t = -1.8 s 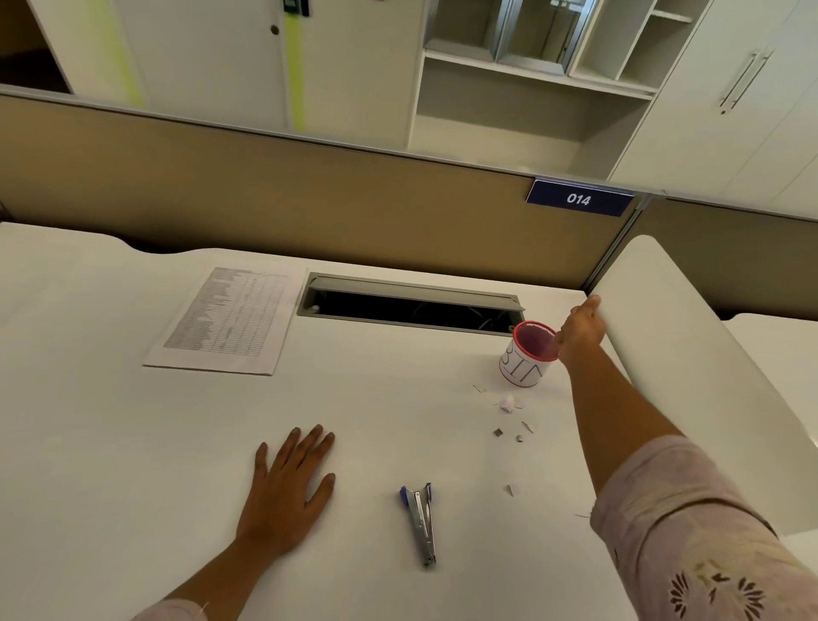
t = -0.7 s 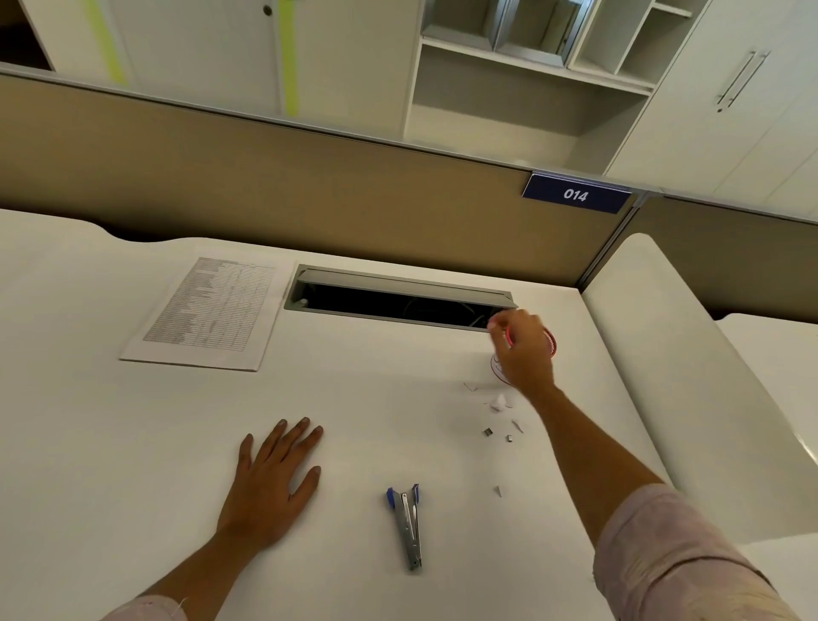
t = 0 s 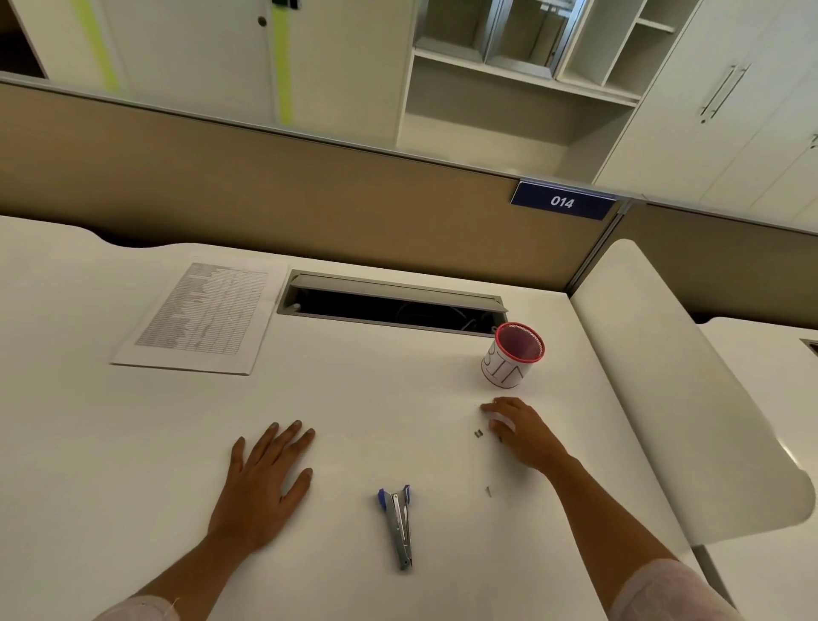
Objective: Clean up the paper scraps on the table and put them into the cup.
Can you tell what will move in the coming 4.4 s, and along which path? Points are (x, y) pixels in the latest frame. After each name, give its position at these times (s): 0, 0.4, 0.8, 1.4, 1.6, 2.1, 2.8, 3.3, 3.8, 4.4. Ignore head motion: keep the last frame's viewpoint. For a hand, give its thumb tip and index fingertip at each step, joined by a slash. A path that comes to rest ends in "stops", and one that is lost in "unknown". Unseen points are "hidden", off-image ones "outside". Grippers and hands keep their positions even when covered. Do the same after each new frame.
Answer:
crumpled white paper scraps: (501, 428) (509, 442) (506, 447) (526, 353) (532, 336) hidden hidden hidden hidden hidden
small dark printed paper scrap: (478, 433) (478, 433) (478, 433) (478, 433) (478, 433) (478, 433) (478, 433) (476, 466) stops
small white paper scrap: (489, 490) (489, 490) (489, 490) (489, 490) (489, 490) (489, 490) (489, 490) (490, 483) (491, 477) (485, 466)
right hand: (494, 424)/(483, 409) (501, 449)/(496, 437) (518, 451)/(500, 450) (525, 354)/(525, 350) (534, 335)/(533, 329) (526, 326)/(525, 321) (487, 425)/(476, 399) (511, 489)/(483, 458) (489, 497)/(491, 469) (489, 470)/(480, 463)

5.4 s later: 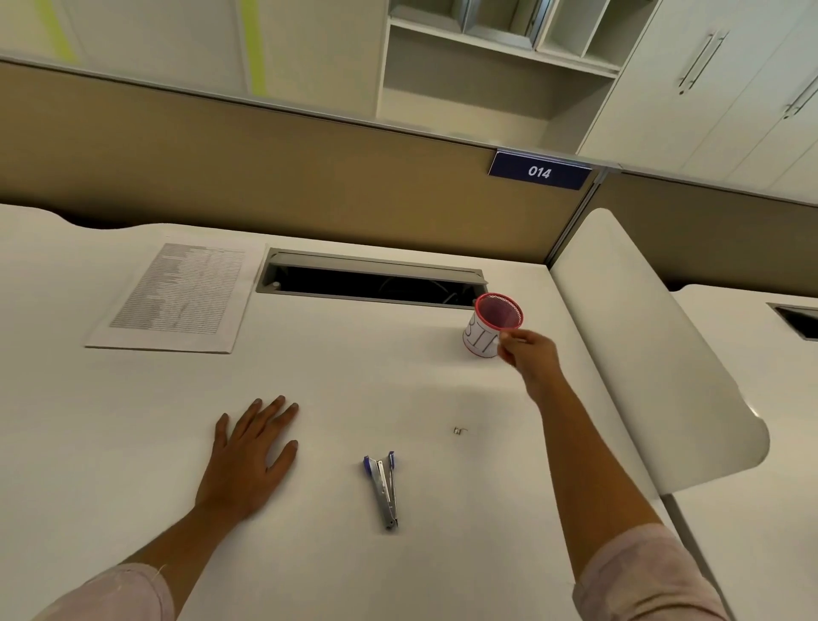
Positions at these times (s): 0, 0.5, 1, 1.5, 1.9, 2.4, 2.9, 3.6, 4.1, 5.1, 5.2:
right hand: (500, 339)/(500, 337) (524, 304)/(524, 299) (477, 418)/(472, 419) (473, 426)/(469, 433) (469, 425)/(471, 431) (456, 429)/(454, 425) (462, 430)/(454, 425) (506, 310)/(507, 303) (498, 323)/(498, 316) (477, 435)/(461, 433) (479, 433)/(460, 432)

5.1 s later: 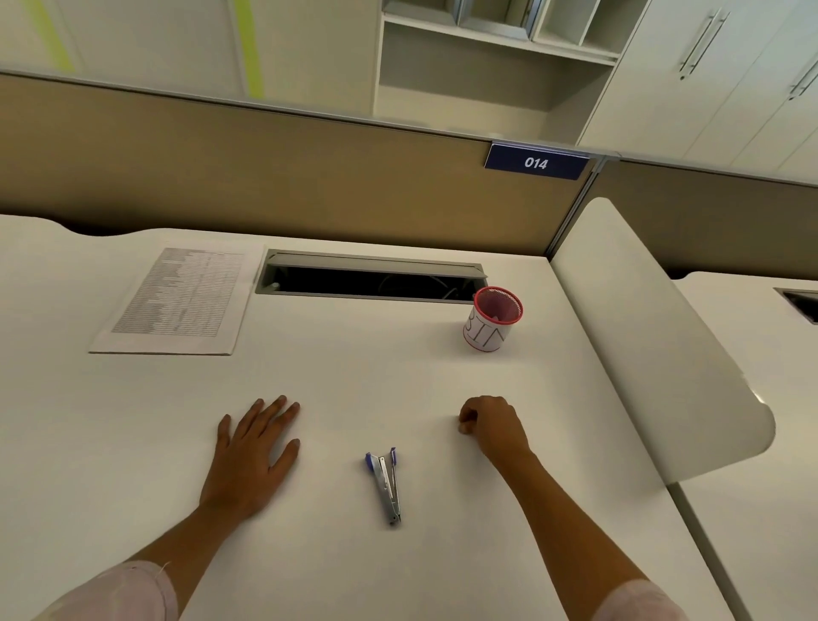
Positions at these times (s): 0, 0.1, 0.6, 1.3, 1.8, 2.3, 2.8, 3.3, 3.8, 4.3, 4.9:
right hand: (479, 430)/(463, 427) (481, 427)/(462, 427) (474, 425)/(465, 426) (475, 427)/(468, 420) (469, 436)/(464, 435) (474, 453)/(471, 448) (479, 441)/(465, 442) (476, 442)/(465, 443) (466, 442)/(464, 439) (467, 441)/(466, 439) (482, 432)/(479, 433)

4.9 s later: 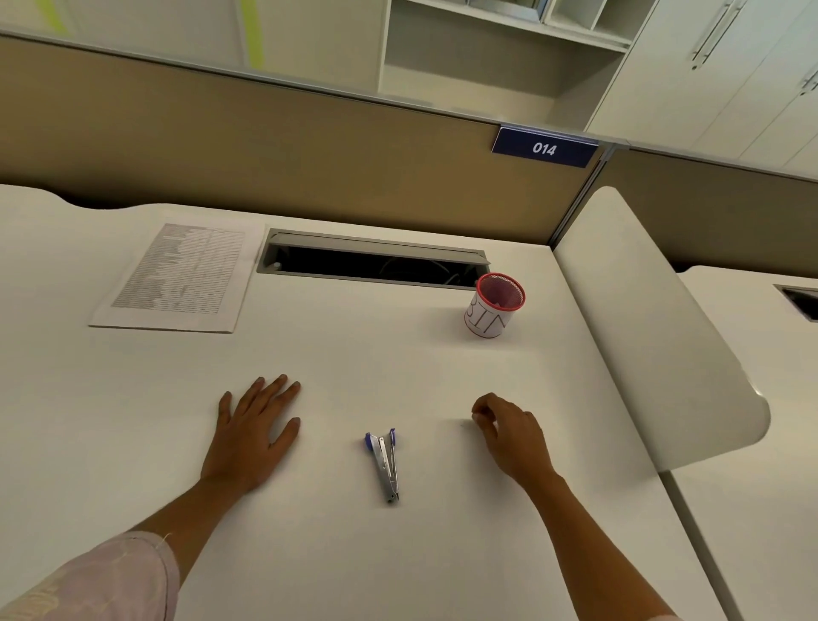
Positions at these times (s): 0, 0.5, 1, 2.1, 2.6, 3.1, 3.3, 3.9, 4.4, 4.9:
right hand: (481, 416)/(478, 417) (478, 428)/(464, 425) (481, 427)/(465, 426) (466, 430)/(466, 411) (469, 442)/(465, 416) (471, 422)/(466, 417) (476, 424)/(463, 417) (483, 414)/(462, 414) (478, 423)/(465, 420) (479, 423)/(466, 419)

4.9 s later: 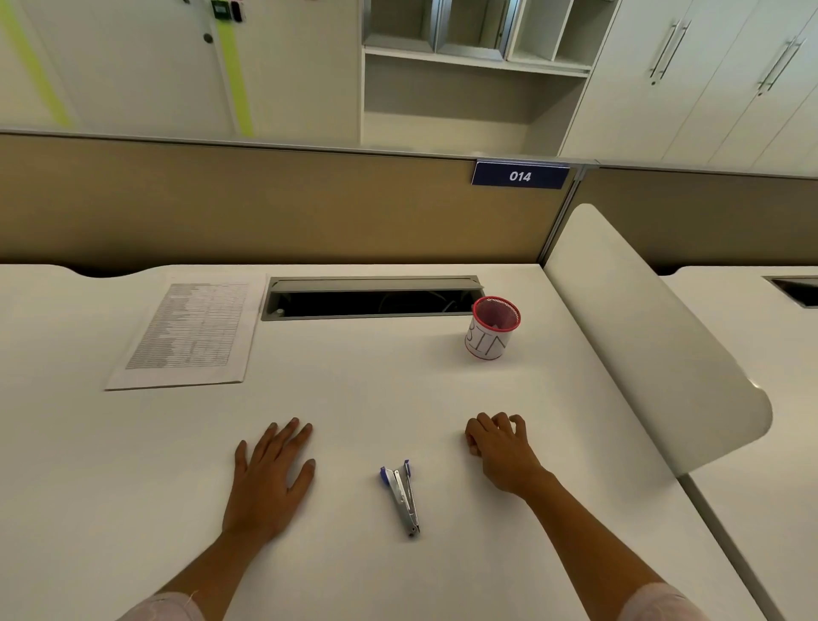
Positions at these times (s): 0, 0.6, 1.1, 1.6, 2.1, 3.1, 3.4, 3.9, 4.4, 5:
left hand: (308, 462)/(307, 426) (308, 462)/(306, 427) (308, 463)/(307, 427) (308, 463)/(307, 427) (309, 463)/(308, 428) (477, 445)/(469, 447) (470, 447)/(470, 447) (475, 441)/(474, 433) (469, 440)/(473, 439) (472, 441)/(473, 441)
right hand: (490, 445)/(478, 443) (500, 454)/(475, 445) (491, 444)/(474, 443) (491, 450)/(480, 448) (486, 445)/(479, 448) (491, 475)/(500, 440) stops

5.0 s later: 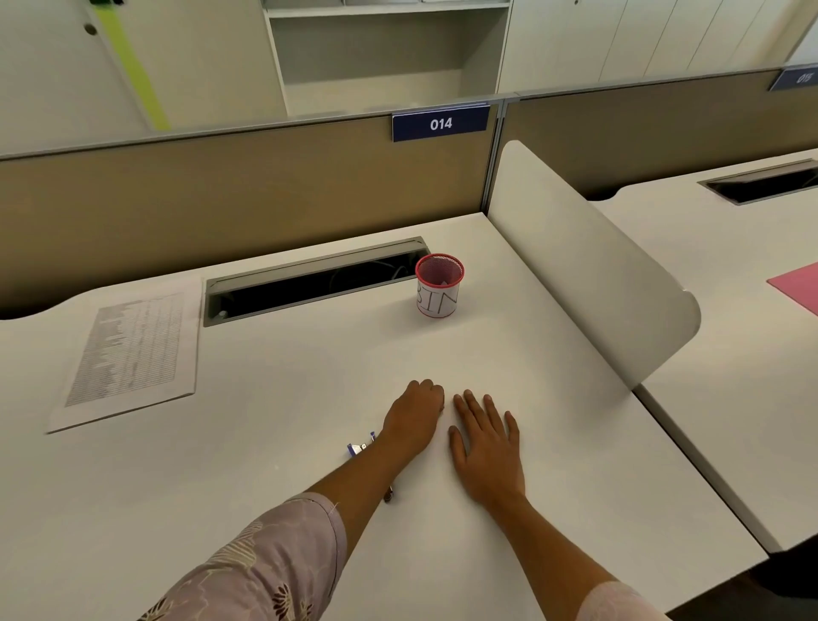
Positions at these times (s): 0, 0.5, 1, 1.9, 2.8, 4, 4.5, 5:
left hand: (433, 400)/(436, 399) (385, 397)/(393, 384) (326, 485)/(313, 445) (324, 594)/(325, 534) outside/(306, 578) (277, 493)/(277, 436) (293, 439)/(284, 395) (296, 432)/(286, 397)
right hand: (456, 428)/(460, 394) (445, 437)/(439, 405) (440, 487)/(429, 461) (410, 585)/(410, 536) outside (395, 400)/(399, 397) (426, 292)/(430, 290) (452, 261)/(449, 260)

